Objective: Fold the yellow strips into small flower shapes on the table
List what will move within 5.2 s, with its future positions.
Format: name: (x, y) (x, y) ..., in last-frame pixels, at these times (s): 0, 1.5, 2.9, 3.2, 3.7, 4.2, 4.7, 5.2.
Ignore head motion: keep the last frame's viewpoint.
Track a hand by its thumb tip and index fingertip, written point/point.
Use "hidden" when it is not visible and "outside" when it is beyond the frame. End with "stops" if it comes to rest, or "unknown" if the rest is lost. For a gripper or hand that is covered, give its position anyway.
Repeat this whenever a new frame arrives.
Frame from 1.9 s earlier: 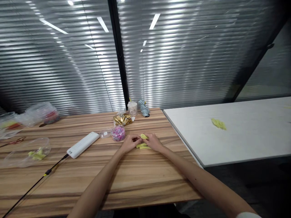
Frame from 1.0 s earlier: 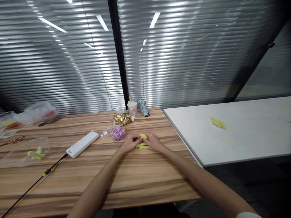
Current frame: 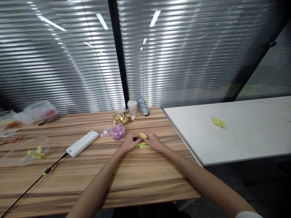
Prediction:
left hand: (142, 139)/(142, 142) (142, 139)/(142, 143) (142, 137)/(141, 142) (141, 135)/(139, 142) (142, 138)/(144, 142) (140, 137)/(143, 136) (138, 135)/(139, 131) (138, 135)/(139, 132)
right hand: (143, 138)/(142, 139) (144, 138)/(142, 139) (146, 135)/(145, 133) (146, 133)/(146, 133) (147, 135)/(145, 134) (144, 135)/(143, 135) (142, 135)/(140, 133) (142, 137)/(140, 138)

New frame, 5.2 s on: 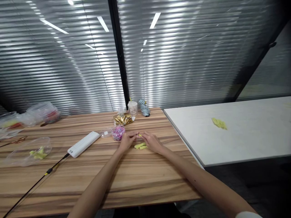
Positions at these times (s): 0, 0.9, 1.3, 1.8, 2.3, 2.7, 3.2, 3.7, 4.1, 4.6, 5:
yellow strip: (140, 145) (139, 146) (140, 138) (141, 135) (140, 137) stops
left hand: (139, 136)/(140, 133) (136, 134)/(137, 133) (136, 134)/(137, 134) (139, 138)/(142, 134) (139, 137)/(141, 135) (139, 138)/(141, 136) (140, 139)/(142, 137) (140, 139)/(142, 139) (141, 137)/(141, 138) (140, 135)/(140, 135) (140, 136)/(140, 135)
right hand: (142, 137)/(140, 138) (141, 148)/(137, 146) (142, 140)/(139, 139) (143, 137)/(140, 136) (142, 137)/(138, 136) (142, 138)/(138, 141) (142, 139)/(140, 143) (142, 138)/(142, 144) (143, 137)/(146, 143) (143, 136)/(142, 142) (142, 137)/(140, 141)

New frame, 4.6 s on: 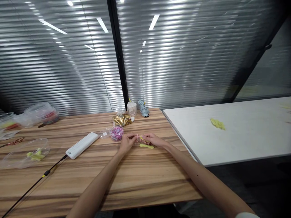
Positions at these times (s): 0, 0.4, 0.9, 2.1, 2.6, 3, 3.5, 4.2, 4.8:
yellow strip: (140, 138) (139, 138) (139, 140) (138, 140) (138, 137) (140, 133) (141, 132) (138, 140) (137, 143)
yellow strip: (141, 139) (140, 138) (140, 140) (139, 141) (139, 138) (141, 134) (141, 133) (139, 140) (138, 143)
left hand: (139, 136)/(139, 136) (139, 137)/(140, 136) (141, 141)/(141, 139) (141, 142)/(140, 143) (141, 139)/(139, 143) (141, 137)/(142, 141) (139, 134)/(143, 137) (137, 138)/(139, 140) (138, 139)/(140, 144)
right hand: (142, 137)/(142, 143) (141, 138)/(140, 142) (140, 140)/(139, 144) (140, 141)/(139, 144) (141, 137)/(139, 141) (142, 134)/(141, 138) (143, 132)/(141, 137) (140, 141)/(139, 144) (139, 143)/(138, 147)

